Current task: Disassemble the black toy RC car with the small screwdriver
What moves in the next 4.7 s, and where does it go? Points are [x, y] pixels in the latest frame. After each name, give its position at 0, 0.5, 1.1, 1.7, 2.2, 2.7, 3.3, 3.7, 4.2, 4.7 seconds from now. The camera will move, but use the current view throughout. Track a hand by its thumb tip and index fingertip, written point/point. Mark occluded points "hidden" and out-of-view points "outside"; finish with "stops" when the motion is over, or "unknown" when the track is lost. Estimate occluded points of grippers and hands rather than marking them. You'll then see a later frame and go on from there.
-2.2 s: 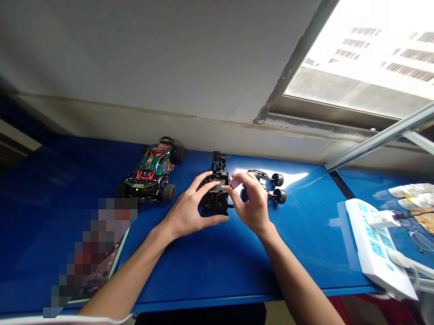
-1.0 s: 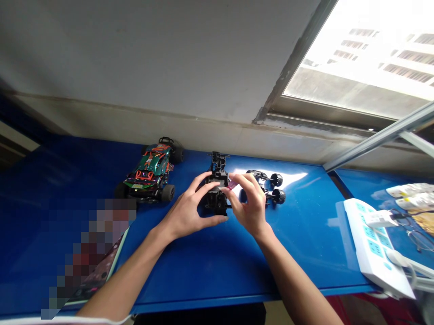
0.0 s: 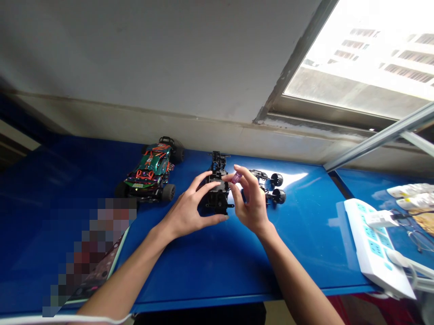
small purple-handled screwdriver: [233, 181] [231, 184] [232, 183] [234, 180] [232, 180] [231, 182] [233, 181] [246, 178] [237, 182] [234, 181]
right hand: [232, 187]/[235, 166] [227, 189]/[229, 174] [230, 186]/[231, 169] [233, 187]/[236, 165] [232, 187]/[236, 165] [228, 188]/[232, 168] [231, 186]/[235, 166] [243, 184]/[255, 161] [231, 187]/[232, 171] [233, 187]/[236, 163]

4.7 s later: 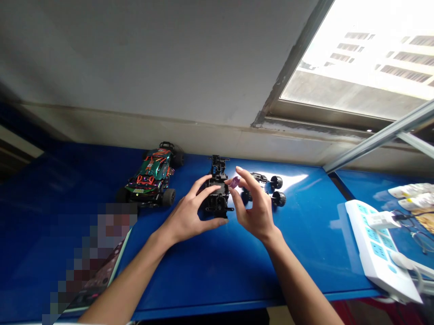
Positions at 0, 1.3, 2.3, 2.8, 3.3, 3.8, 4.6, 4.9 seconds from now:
right hand: [233, 190]/[234, 167] [229, 190]/[228, 175] [227, 191]/[230, 175] [229, 189]/[229, 174] [232, 190]/[231, 170] [229, 190]/[233, 173] [229, 189]/[232, 170] [231, 189]/[232, 169]

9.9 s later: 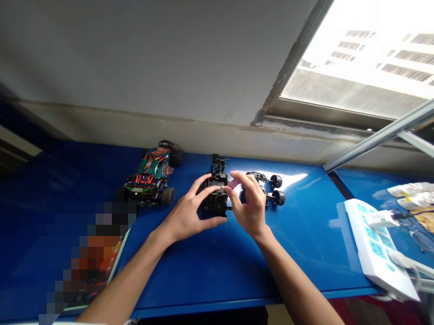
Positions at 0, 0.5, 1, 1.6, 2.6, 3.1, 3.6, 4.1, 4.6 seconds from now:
small purple-handled screwdriver: [233, 184] [233, 183] [232, 182] [231, 185] [234, 181] [233, 183] [233, 185] [234, 180] [241, 179]
right hand: [229, 188]/[230, 172] [233, 187]/[232, 169] [231, 189]/[232, 168] [228, 189]/[228, 173] [233, 189]/[236, 168] [230, 189]/[236, 169] [227, 188]/[229, 172] [232, 188]/[238, 165] [238, 188]/[247, 164]

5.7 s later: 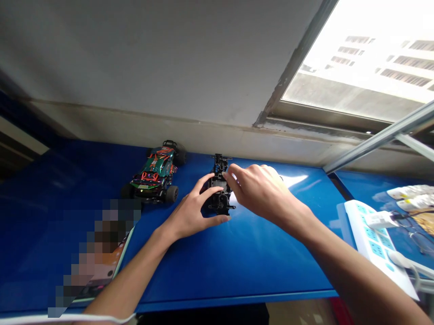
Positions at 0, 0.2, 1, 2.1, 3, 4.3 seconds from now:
right hand: [234, 176]/[235, 180] [230, 180]/[225, 174] [232, 176]/[224, 169] [231, 182]/[218, 164] [231, 178]/[222, 169] [228, 178]/[224, 169]

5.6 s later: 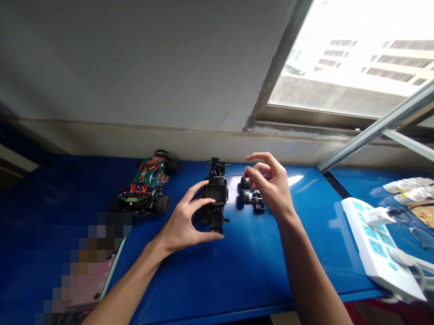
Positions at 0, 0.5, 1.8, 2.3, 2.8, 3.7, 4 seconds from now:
black toy RC car chassis: [216, 193] [211, 188] [209, 191] [210, 191] [211, 193] [206, 192] [207, 192]
small purple-handled screwdriver: [250, 174] [226, 177] [243, 188] [229, 195] hidden hidden hidden
left hand: [222, 237]/[217, 203] [194, 221]/[203, 193] [220, 232]/[214, 199] [220, 232]/[215, 199] [220, 233]/[217, 199] [221, 227]/[215, 198] [220, 227]/[215, 199]
right hand: [247, 169]/[246, 162] [232, 179]/[232, 174] [248, 184]/[257, 170] [234, 200]/[226, 192] [230, 203]/[214, 194] [223, 195]/[215, 194] [222, 195]/[207, 179]

